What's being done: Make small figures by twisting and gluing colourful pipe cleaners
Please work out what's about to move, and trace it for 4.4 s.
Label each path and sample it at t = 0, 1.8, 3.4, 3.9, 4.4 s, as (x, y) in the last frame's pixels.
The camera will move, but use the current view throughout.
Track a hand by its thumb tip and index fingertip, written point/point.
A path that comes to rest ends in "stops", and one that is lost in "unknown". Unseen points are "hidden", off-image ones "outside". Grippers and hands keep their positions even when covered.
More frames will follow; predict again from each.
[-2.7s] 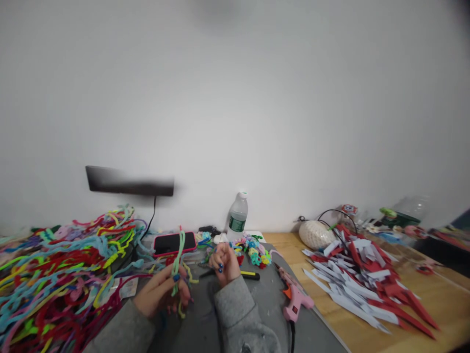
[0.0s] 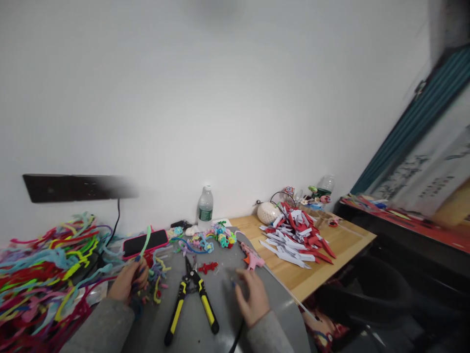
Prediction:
light green pipe cleaner: (145, 246) (143, 253) (148, 258) (148, 258) (144, 256)
pink hot glue gun: (251, 258) (256, 277) (240, 273) stops
left hand: (145, 257)/(141, 273) (144, 257)/(141, 273) (144, 267)/(152, 263) (144, 267)/(153, 261) (139, 260)/(150, 259)
right hand: (235, 287)/(233, 276) (254, 290)/(255, 269) (236, 223)/(236, 218) (213, 217)/(211, 216) (185, 305)/(189, 280)

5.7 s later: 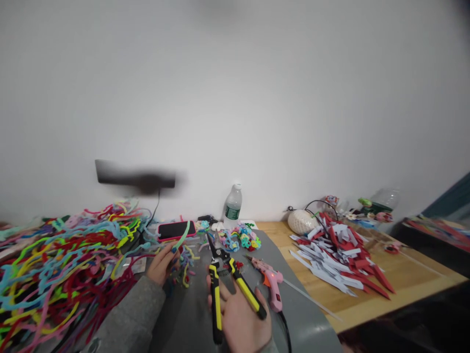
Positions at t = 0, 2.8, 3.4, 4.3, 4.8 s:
light green pipe cleaner: (179, 243) (177, 242) (178, 244) (197, 251) (197, 251)
yellow and black wire cutters: (225, 275) (214, 271) (241, 283) stops
left hand: (179, 250)/(184, 244) (179, 250)/(183, 247) (181, 250)/(183, 248) (168, 251)/(160, 234) (167, 253)/(176, 244)
right hand: (259, 291)/(233, 276) (207, 279)/(208, 257) (203, 237)/(199, 246) (200, 244)/(202, 245) (195, 248)/(194, 247)

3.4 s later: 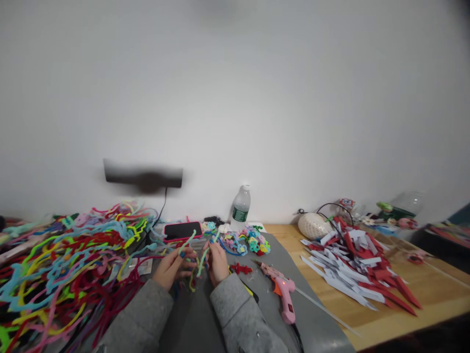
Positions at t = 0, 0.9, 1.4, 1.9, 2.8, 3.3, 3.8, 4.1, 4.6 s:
light green pipe cleaner: (184, 246) (203, 254) (204, 254) (207, 253) (206, 253) (206, 246) (208, 255) (208, 257) (209, 252)
left hand: (187, 252)/(190, 250) (174, 252)/(166, 234) (173, 255)/(183, 245) (176, 263)/(181, 262) (188, 257)/(192, 254) (186, 255)/(186, 251) (191, 260)/(190, 258) (187, 258)/(189, 255) (187, 258)/(190, 257)
right hand: (211, 239)/(206, 248) (207, 246)/(209, 247) (202, 250)/(200, 249) (206, 248)/(203, 246) (206, 248)/(208, 250) (213, 245)/(213, 245) (205, 253)/(208, 255) stops

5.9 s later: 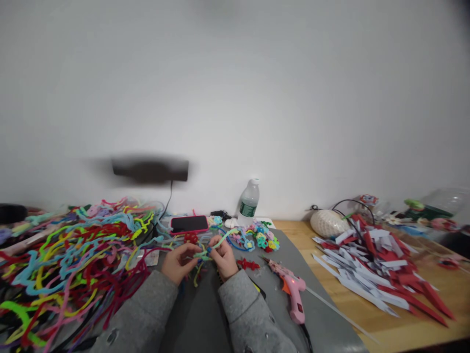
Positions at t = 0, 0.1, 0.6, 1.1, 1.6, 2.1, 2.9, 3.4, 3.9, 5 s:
left hand: (199, 259)/(200, 252) (199, 259)/(200, 252) (199, 257)/(199, 253) (195, 253)/(195, 251) (200, 257)/(198, 246) (203, 255)/(196, 254) (199, 253)/(191, 255) (202, 259)/(194, 259) (202, 258)/(194, 258) (196, 252)/(191, 244)
right hand: (208, 248)/(211, 246) (208, 248)/(211, 247) (207, 250)/(211, 250) (204, 254)/(206, 250) (204, 253)/(206, 252) (204, 255)/(207, 254) (208, 254)/(206, 255) (209, 263)/(205, 265) (209, 264)/(207, 263) (208, 257)/(208, 256)

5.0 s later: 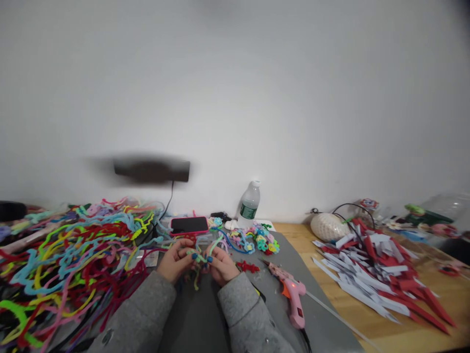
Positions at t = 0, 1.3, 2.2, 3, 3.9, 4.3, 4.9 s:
left hand: (196, 254)/(191, 246) (203, 270)/(200, 273) (195, 256)/(197, 254) (197, 259)/(199, 255) (192, 250)/(190, 239) (197, 256)/(199, 256) (198, 255)/(197, 257)
right hand: (208, 259)/(208, 258) (211, 253)/(211, 252) (212, 249)/(215, 247) (206, 252)/(208, 249) (210, 249)/(214, 248) (204, 255)/(209, 255) (206, 260)/(205, 254)

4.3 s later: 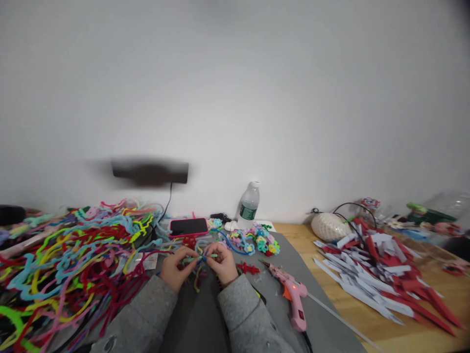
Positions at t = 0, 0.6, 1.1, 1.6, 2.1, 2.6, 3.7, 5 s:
left hand: (197, 258)/(198, 258) (198, 257)/(197, 259) (205, 270)/(201, 273) (191, 249)/(189, 239) (199, 257)/(198, 259) (198, 258)/(200, 255) (204, 268)/(199, 271) (197, 264)/(203, 262)
right hand: (204, 257)/(208, 257) (205, 262)/(205, 257) (206, 263)/(205, 262) (212, 254)/(214, 251) (204, 261)/(206, 259) (204, 261)/(205, 260) (205, 256)/(208, 255) (206, 254)/(209, 254)

